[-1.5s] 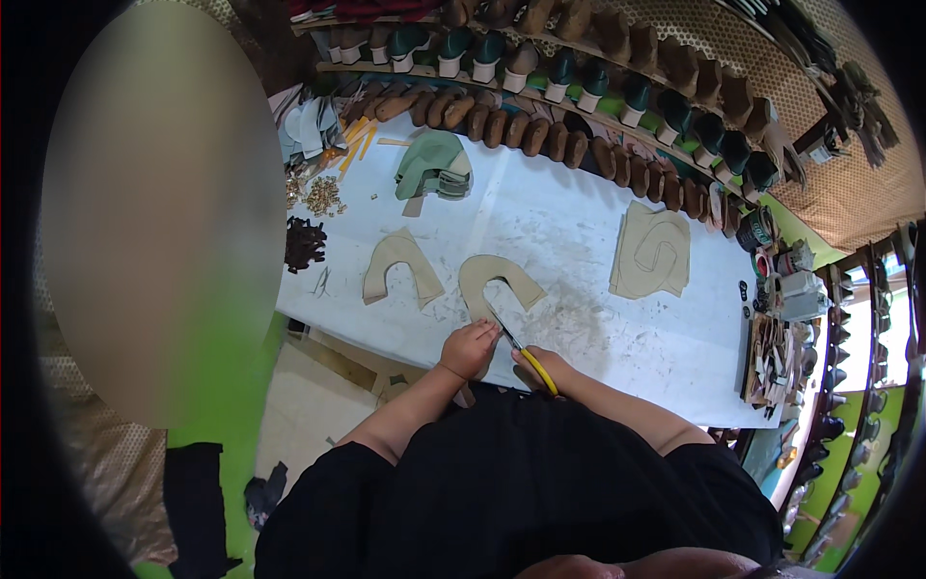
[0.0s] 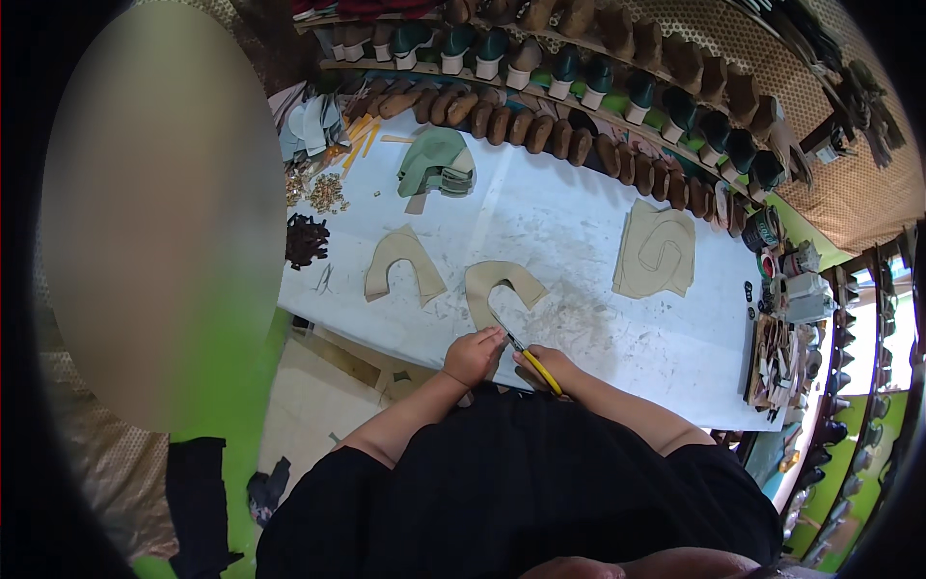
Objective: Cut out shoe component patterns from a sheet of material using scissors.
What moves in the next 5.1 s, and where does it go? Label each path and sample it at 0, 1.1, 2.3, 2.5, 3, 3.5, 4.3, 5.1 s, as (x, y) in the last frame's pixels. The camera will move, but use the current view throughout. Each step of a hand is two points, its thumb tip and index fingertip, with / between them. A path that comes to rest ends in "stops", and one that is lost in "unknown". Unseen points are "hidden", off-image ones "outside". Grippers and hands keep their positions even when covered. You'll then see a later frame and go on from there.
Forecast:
left hand: (499, 347)/(504, 336) (483, 346)/(495, 331) (480, 356)/(491, 341) (480, 354)/(491, 339) (479, 352)/(491, 338) (478, 350)/(490, 337) (475, 355)/(484, 338) (467, 341)/(479, 332)
right hand: (515, 355)/(529, 364) (517, 354)/(534, 377) (510, 365)/(523, 374) (509, 364)/(523, 374) (504, 365)/(515, 380) stops

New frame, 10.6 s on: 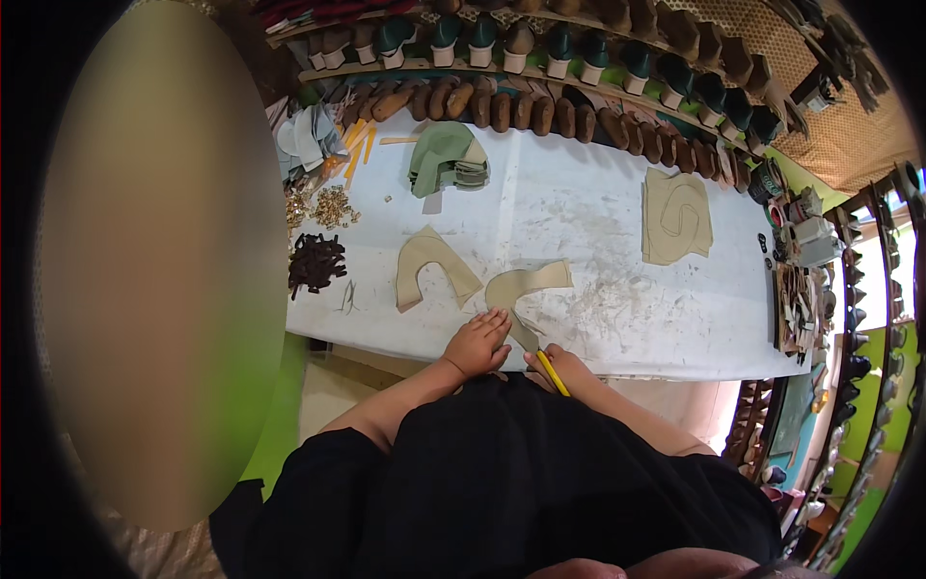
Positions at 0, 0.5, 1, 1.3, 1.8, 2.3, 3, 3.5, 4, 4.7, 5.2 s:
yellow-handled scissors: (540, 353) (537, 349) (538, 347) (537, 348) (535, 344) (552, 341) (633, 313) (627, 308) (627, 306) (631, 310) (667, 306)
right hand: (527, 358)/(547, 363) (525, 356)/(551, 355) (529, 359)/(554, 350) (528, 357)/(551, 350) (522, 357)/(552, 343) (544, 360)/(571, 343) (627, 329)/(646, 310) (629, 333)/(640, 306) (631, 335)/(640, 307) (637, 341)/(642, 305) (668, 328)/(677, 299)

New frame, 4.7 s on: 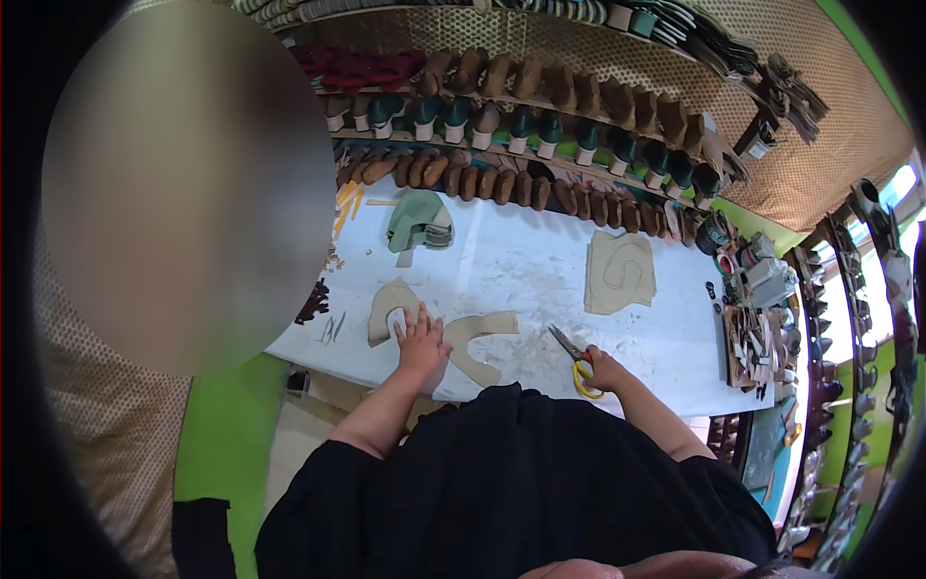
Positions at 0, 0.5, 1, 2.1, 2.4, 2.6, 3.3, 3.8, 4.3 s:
yellow-handled scissors: (579, 358) (614, 353) (611, 356) (611, 356) stops
beige U-shaped piece with rounded top: (460, 330) (460, 330) (459, 318) (528, 275) (505, 292) stops
left hand: (450, 349)/(442, 325) (451, 342)/(440, 328) (447, 328)/(443, 325) (513, 279)/(501, 273) (472, 325)/(459, 293) (478, 353)/(484, 324) (490, 346)/(492, 323) (485, 311)/(469, 281) (496, 293)/(491, 287)
right hand: (585, 385)/(590, 353) (615, 373)/(624, 347) (617, 374)/(621, 347) (615, 375)/(616, 347) (615, 378)/(617, 350) (619, 379)/(621, 352) stops

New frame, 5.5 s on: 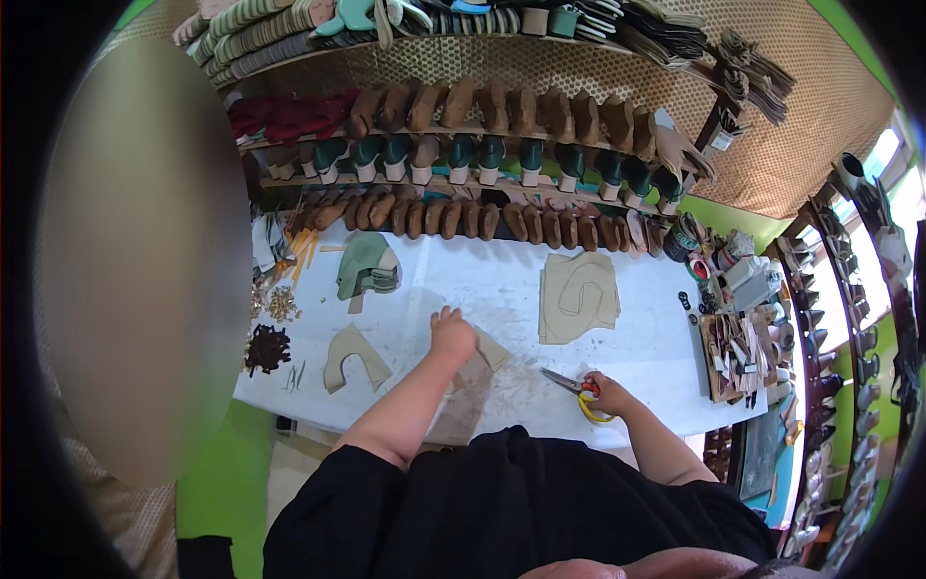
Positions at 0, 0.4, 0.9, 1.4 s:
beige U-shaped piece with rounded top: (466, 333) (507, 354) (428, 368) (428, 373)
left hand: (464, 338)/(459, 334) (502, 342)/(494, 342) (418, 381)/(404, 370) (448, 402)/(448, 374)

